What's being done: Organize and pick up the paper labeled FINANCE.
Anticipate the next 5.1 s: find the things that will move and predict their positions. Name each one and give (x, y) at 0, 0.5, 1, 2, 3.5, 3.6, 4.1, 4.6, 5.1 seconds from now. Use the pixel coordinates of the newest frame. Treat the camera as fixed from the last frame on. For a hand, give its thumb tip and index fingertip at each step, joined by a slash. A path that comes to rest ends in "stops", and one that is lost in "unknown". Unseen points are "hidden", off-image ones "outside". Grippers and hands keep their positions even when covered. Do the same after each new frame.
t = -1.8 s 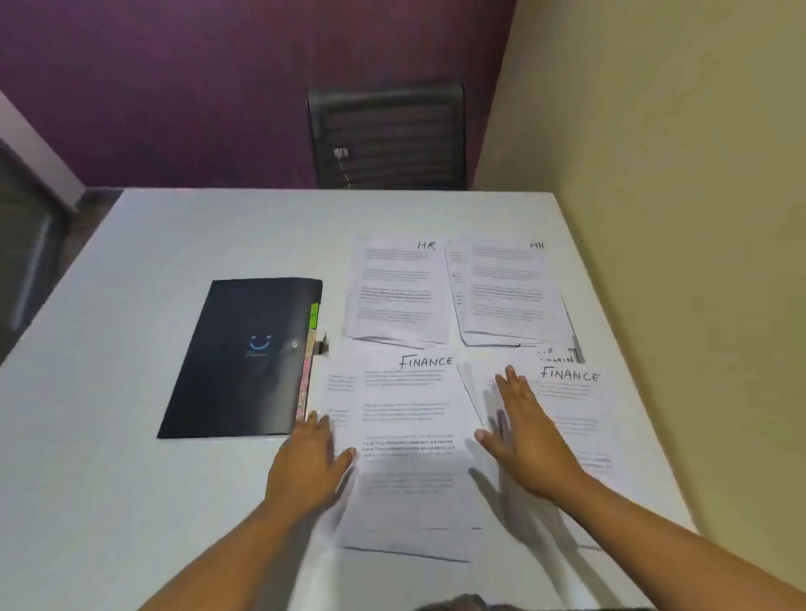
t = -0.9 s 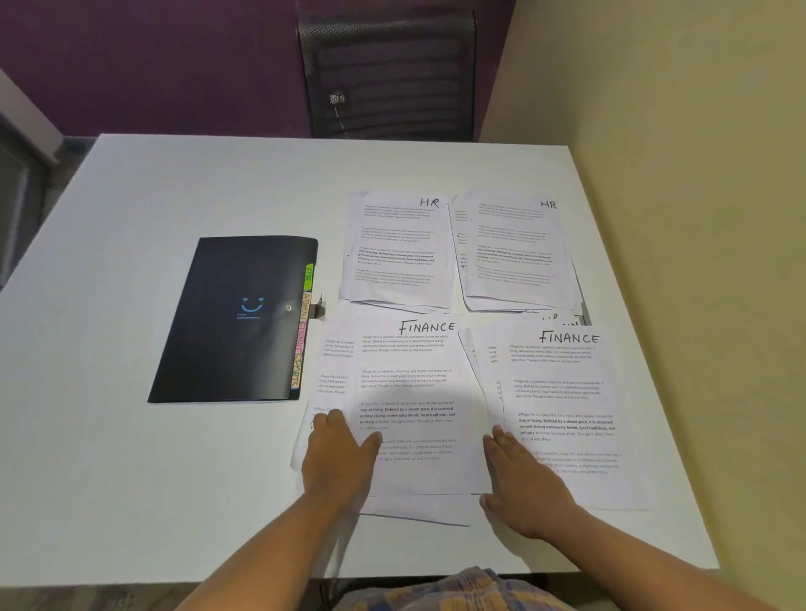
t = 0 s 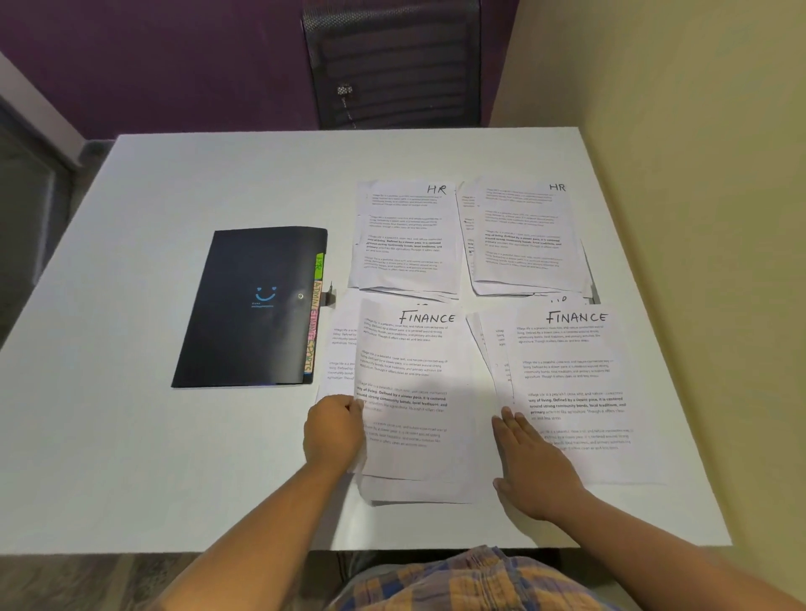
white sheet labeled FINANCE: (408, 385) (408, 396) (407, 349) (445, 339) (423, 325) (426, 325) (453, 315) (479, 378) (471, 376)
white sheet labeled FINANCE: (579, 391) (579, 391) (571, 391) (583, 395) (431, 374) (434, 381) (470, 357) (479, 400) (471, 381)
left hand: (356, 399)/(362, 423) (360, 395)/(353, 411) (348, 382)/(361, 384) (397, 368)/(405, 370) (382, 368)/(390, 366) (356, 351)/(384, 349) (425, 346)/(409, 317) (434, 370)/(438, 358) (429, 366)/(436, 365)
right hand: (488, 467)/(495, 406) (489, 473)/(496, 409) (577, 419)/(592, 401) (635, 443)/(649, 439) (500, 390)/(494, 379) (502, 396)/(490, 387) (502, 362)/(505, 341) (506, 386)/(513, 364) (500, 388)/(505, 360)

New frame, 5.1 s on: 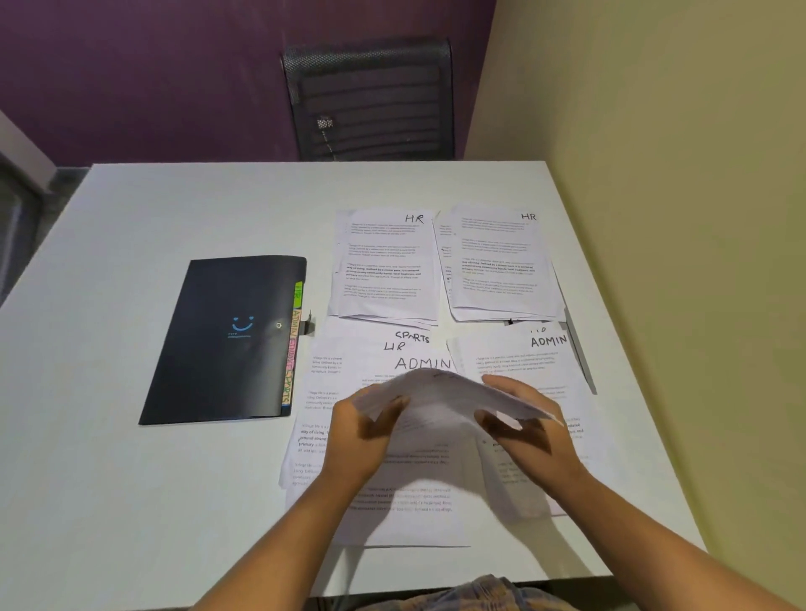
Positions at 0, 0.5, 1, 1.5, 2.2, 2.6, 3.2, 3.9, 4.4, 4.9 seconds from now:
white sheet labeled FINANCE: (451, 403) (495, 422) (508, 431) (506, 433) (438, 401) (392, 367) (417, 361) (436, 366) (462, 370) (415, 368)
white sheet labeled FINANCE: (451, 409) (495, 427) (508, 436) (506, 437) (438, 407) (393, 373) (424, 368) (443, 372) (462, 376) (414, 374)
paper pile topped by ADMIN sheet: (384, 441) (384, 441) (378, 437) (384, 443) (400, 444) stops
paper pile topped by ADMIN sheet: (535, 409) (535, 409) (535, 409) (535, 409) (535, 409) (535, 409) (541, 413) (534, 446) (551, 437) (551, 437)
left hand: (409, 395)/(416, 394) (359, 417)/(324, 414) (343, 429)/(317, 434) (336, 432)/(334, 437) (365, 380)/(369, 400) (339, 382)/(349, 381) (376, 381)/(379, 372) (398, 391)/(401, 385) (404, 406)/(412, 396) (370, 385)/(372, 368)
right hand: (480, 415)/(484, 386) (533, 432)/(530, 432) (543, 444)/(541, 445) (539, 444)/(537, 442) (474, 419)/(475, 411) (490, 407)/(485, 410) (570, 425)/(583, 436) (589, 444)/(601, 430) (498, 388)/(497, 377) (447, 397)/(451, 384)

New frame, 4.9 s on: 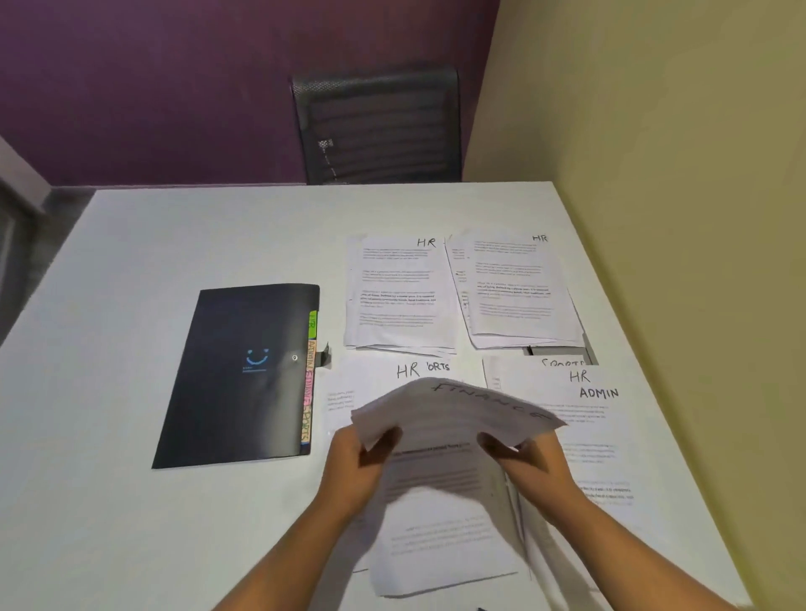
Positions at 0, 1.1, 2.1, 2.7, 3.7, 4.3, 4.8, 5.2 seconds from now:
white sheet labeled FINANCE: (447, 409) (478, 313) (479, 319) (478, 318) (479, 317) (476, 308) (490, 284) (476, 311)
white sheet labeled FINANCE: (447, 416) (478, 316) (479, 321) (478, 322) (479, 320) (476, 311) (473, 326) (469, 353)
white sheet with bold FINANCE label: hidden hidden (401, 257) (402, 260) (380, 266) (377, 213) (460, 385) (465, 408)
paper pile topped by HR sheet: (399, 292) (397, 289) (398, 302) (396, 309) (401, 301) (402, 286) (404, 265) (404, 265)
left hand: (401, 427)/(404, 411) (388, 309)/(345, 302) (369, 309)/(359, 312) (380, 317)/(357, 304) (373, 284)/(364, 288) (335, 229)/(340, 217) (412, 384)/(392, 363) (414, 381)/(420, 375)
right hand: (481, 438)/(486, 426) (506, 330)/(505, 328) (507, 331)/(507, 327) (506, 331)/(506, 329) (504, 332)/(506, 327) (503, 327)/(503, 320) (501, 381)/(498, 361) (530, 367)/(502, 375)

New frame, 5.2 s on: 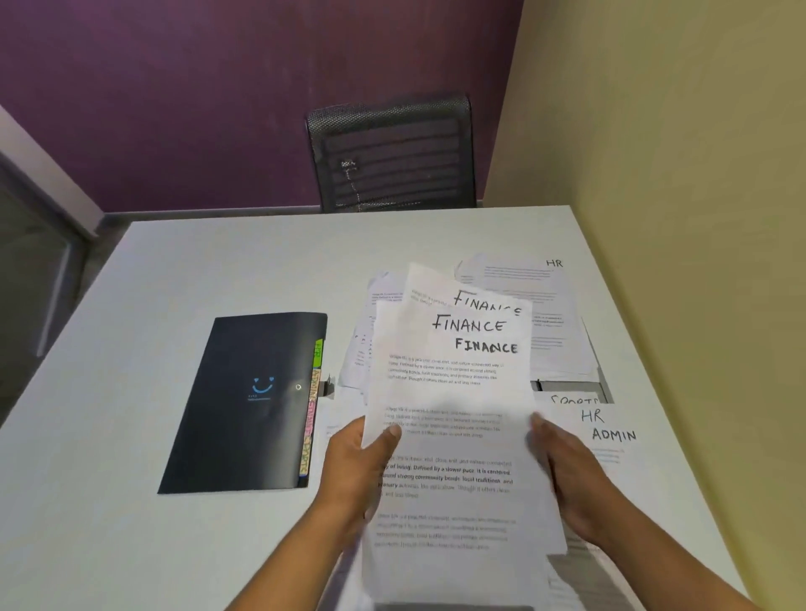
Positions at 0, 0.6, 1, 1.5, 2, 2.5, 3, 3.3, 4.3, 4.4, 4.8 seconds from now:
white sheet labeled FINANCE: (469, 353) (504, 378) hidden hidden hidden hidden hidden hidden hidden hidden hidden
white sheet labeled FINANCE: (460, 397) (486, 393) hidden hidden hidden hidden hidden hidden hidden hidden hidden
white sheet with bold FINANCE label: (453, 456) (475, 412) (461, 418) (458, 386) (466, 349) (440, 322) (440, 322) (442, 321) (444, 311) (441, 315) (418, 348)
left hand: (401, 426)/(408, 419) (414, 418)/(417, 387) (422, 410)/(425, 392) (418, 396)/(411, 373) (424, 370)/(430, 361) (402, 355)/(407, 349) (407, 355)/(410, 347) (410, 353)/(412, 344) (414, 343)/(415, 335) (414, 345)/(414, 338) (399, 375)/(396, 370)
right hand: (524, 415)/(496, 421) (490, 422)/(502, 415) (490, 429)/(508, 418) (484, 421)/(492, 399) (506, 364)/(503, 357) (553, 342)/(596, 359) (558, 348)/(580, 359) (564, 353)/(591, 360) (565, 363)/(595, 364) (565, 362)/(594, 365) (579, 354)/(592, 360)

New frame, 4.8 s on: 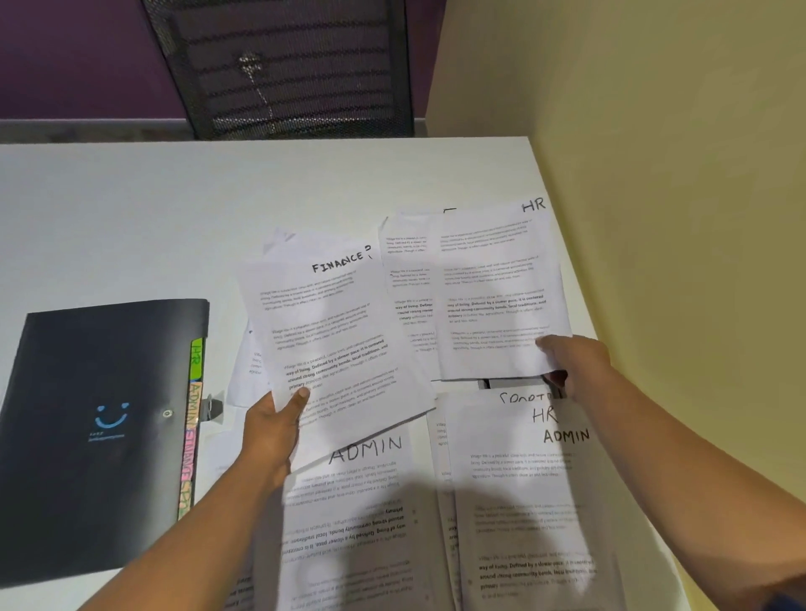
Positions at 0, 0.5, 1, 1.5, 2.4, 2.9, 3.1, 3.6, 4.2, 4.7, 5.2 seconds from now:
white sheet labeled FINANCE: hidden hidden hidden hidden hidden (288, 375) (286, 403) (297, 421) hidden hidden hidden
white sheet with bold FINANCE label: (334, 353) (343, 356) (342, 353) (341, 354) (342, 353) (311, 404) (279, 447) (342, 475) (389, 463) hidden hidden
white sheet labeled FINANCE: hidden hidden (512, 267) (516, 268) (624, 221) (484, 383) (412, 442) (382, 529) (391, 495) (369, 543) (327, 511)
paper pile topped by HR sheet: (491, 292) (476, 330) (473, 329) (474, 348) stops
left hand: (310, 388)/(308, 378) (308, 392)/(308, 387) (310, 394)/(307, 381) (308, 396)/(308, 385) (309, 397)/(308, 386) (285, 458)/(286, 434) (300, 507)/(304, 475) (283, 544)/(291, 495) (275, 527)/(246, 529) (284, 554)/(288, 560) (285, 512)/(256, 507)
right hand: (534, 343)/(548, 347) (519, 371)/(530, 360) (515, 347)/(533, 344) (525, 303)/(545, 327) (708, 213)/(707, 208) (601, 401)/(591, 401) (514, 468)/(508, 459) (448, 534)/(442, 499) (421, 497)/(463, 483) (427, 521)/(427, 502) (388, 526)/(389, 480)

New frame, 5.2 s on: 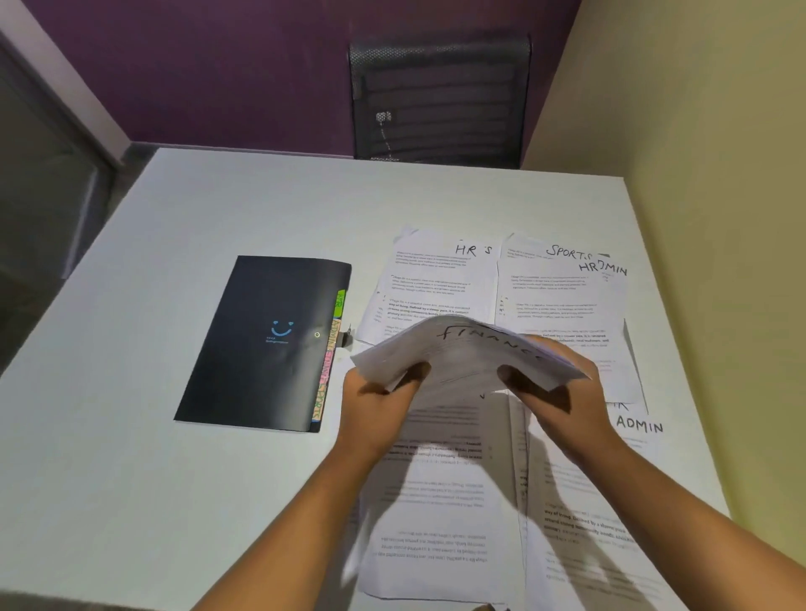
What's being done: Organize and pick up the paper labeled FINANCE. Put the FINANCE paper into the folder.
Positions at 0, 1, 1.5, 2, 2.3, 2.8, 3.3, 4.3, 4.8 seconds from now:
white sheet labeled FINANCE: (460, 362) (454, 374) (435, 387) (432, 426) (441, 438) (420, 422) (406, 393) (301, 351) (281, 338)
black smiley folder: (271, 341) (271, 341) (271, 341) (271, 341) (263, 336) (245, 329) (248, 344) (241, 358) (239, 356)
left hand: (426, 367)/(416, 349) (392, 390)/(385, 368) (389, 404)/(382, 386) (317, 409)/(289, 381) (307, 419)/(269, 367) (255, 383)/(227, 349) (217, 420)/(241, 360) (237, 427)/(245, 379) (240, 422)/(242, 371)
right hand: (501, 376)/(507, 343) (477, 401)/(531, 450) (469, 410)/(473, 407) (476, 444)/(469, 453) (483, 455)/(477, 459) (460, 437)/(457, 439) (445, 409)/(442, 399) (335, 361)/(340, 351) (307, 338)/(318, 346)

